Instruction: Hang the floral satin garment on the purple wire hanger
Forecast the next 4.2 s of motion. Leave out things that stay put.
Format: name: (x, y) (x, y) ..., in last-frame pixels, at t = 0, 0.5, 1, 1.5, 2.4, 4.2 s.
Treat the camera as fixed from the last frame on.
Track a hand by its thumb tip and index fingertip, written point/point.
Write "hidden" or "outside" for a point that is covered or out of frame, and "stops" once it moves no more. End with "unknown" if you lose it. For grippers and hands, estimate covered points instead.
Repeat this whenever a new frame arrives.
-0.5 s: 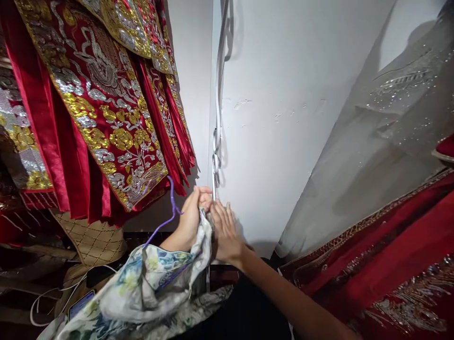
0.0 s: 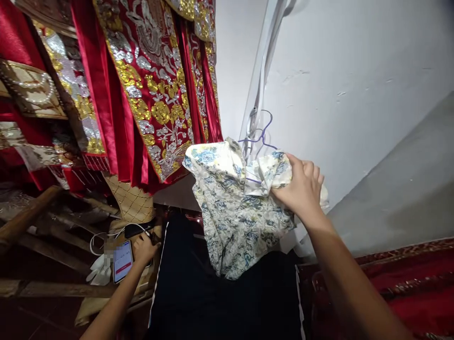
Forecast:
floral satin garment: (238, 212) (236, 214) (232, 214) (230, 213) (237, 210) (238, 254)
purple wire hanger: (257, 156) (250, 166) (247, 164) stops
left hand: (160, 241)/(147, 234) (153, 242)/(141, 240) (152, 241)/(143, 236) (154, 241)/(144, 236) (233, 225)/(234, 227) (250, 217)/(252, 217)
right hand: (276, 183)/(291, 157) (272, 194)/(282, 164) (245, 212)/(247, 204) (234, 203)/(231, 211) unknown

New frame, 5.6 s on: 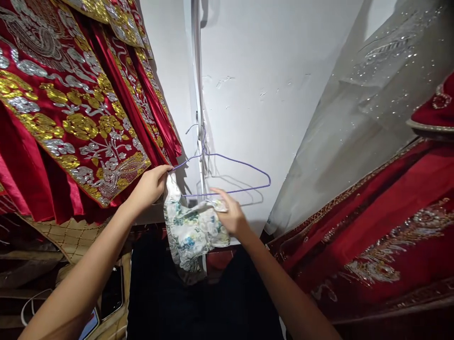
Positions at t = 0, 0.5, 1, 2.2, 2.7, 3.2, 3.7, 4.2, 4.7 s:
floral satin garment: (193, 231) (219, 222) (209, 217) (200, 252) (197, 213) (182, 224) (204, 218) (199, 219) (196, 231)
purple wire hanger: (211, 173) (206, 166) (205, 166) hidden hidden (193, 175) stops
left hand: (167, 176)/(176, 171) (169, 170)/(167, 169) (164, 178)/(165, 183) unknown

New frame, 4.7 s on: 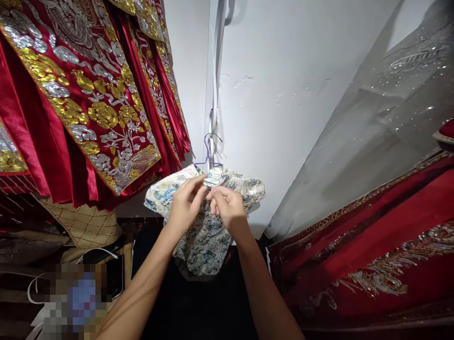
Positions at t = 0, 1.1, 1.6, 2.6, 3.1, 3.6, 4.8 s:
floral satin garment: (204, 225) (221, 253) (214, 235) (216, 225) (227, 220) (215, 218) (205, 218)
purple wire hanger: (209, 167) (209, 167) (209, 167) (212, 173) (210, 172) (209, 169) (227, 165)
left hand: (206, 191)/(208, 183) (223, 232)/(227, 230) (194, 234)/(188, 241) (177, 181)/(186, 173) (176, 174)/(175, 174) (179, 174)/(180, 178) (177, 199)/(186, 198)
right hand: (213, 187)/(208, 198) (228, 220)/(212, 224) (226, 199)/(219, 194) (250, 196)/(258, 174) (269, 186)/(269, 193) (251, 187)/(250, 183) (245, 194)/(253, 174)

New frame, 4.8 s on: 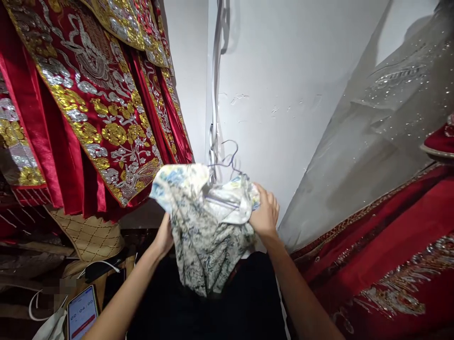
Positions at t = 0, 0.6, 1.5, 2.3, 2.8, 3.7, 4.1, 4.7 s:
floral satin garment: (207, 230) (199, 222) (210, 222) (199, 219) (210, 259) (207, 240) (205, 235) (215, 232)
purple wire hanger: (226, 178) (203, 179) (203, 179) (203, 179) (203, 179) (203, 179) (203, 179) (231, 178)
left hand: (179, 210)/(188, 209) (195, 242)/(193, 232) (210, 249)/(211, 256) (139, 180)/(143, 182) (210, 228)/(213, 229) (170, 233)/(164, 234) (161, 211)/(155, 216) (175, 181)/(178, 181)
right hand: (247, 204)/(253, 184) (209, 241)/(209, 252) (219, 187)/(215, 193) (209, 216)/(207, 227) (224, 229)/(217, 242) (222, 197)/(221, 194) (235, 201)/(239, 210) (246, 203)/(250, 212)

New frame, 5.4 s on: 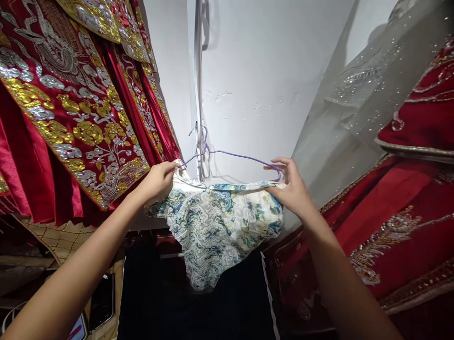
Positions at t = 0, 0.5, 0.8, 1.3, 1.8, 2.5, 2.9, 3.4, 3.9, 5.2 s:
floral satin garment: (216, 227) (213, 226) (202, 228) (220, 221) (176, 298) (191, 219) (202, 228) (200, 224) (203, 222) (196, 222)
purple wire hanger: (214, 167) (205, 172) (199, 171) (213, 164) (184, 217) (184, 165) (192, 182) stops
left hand: (175, 172)/(181, 168) (178, 170)/(185, 168) (179, 168)/(181, 161) (178, 163)/(180, 160) (193, 231)/(198, 221) (164, 208)/(168, 202) (187, 217)/(184, 212) (181, 222)/(179, 222) (195, 246)/(194, 238) (194, 243)/(195, 246)
right hand: (264, 187)/(266, 164) (245, 173)/(245, 182) unknown

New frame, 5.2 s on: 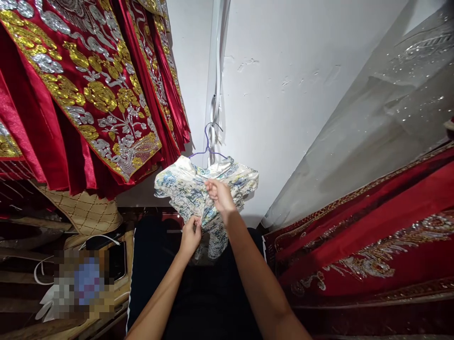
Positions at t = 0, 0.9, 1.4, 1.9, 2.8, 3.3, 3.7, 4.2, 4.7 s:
floral satin garment: (206, 203) (199, 202) (208, 222) (209, 245) (201, 217) (220, 203) (207, 209) (205, 257) (205, 215)
purple wire hanger: (209, 160) (209, 160) (209, 160) (209, 160) (217, 171) (211, 161) (208, 159) (175, 187) (225, 170)
left hand: (202, 222)/(202, 225) (148, 164)/(150, 168) (188, 204)/(190, 206) (210, 211)/(217, 218) (176, 177)/(179, 175) (171, 160)/(173, 157) (174, 166)/(173, 159) (184, 158)/(193, 172) unknown
right hand: (208, 181)/(206, 184) (208, 200)/(207, 209) (210, 221)/(209, 232) unknown

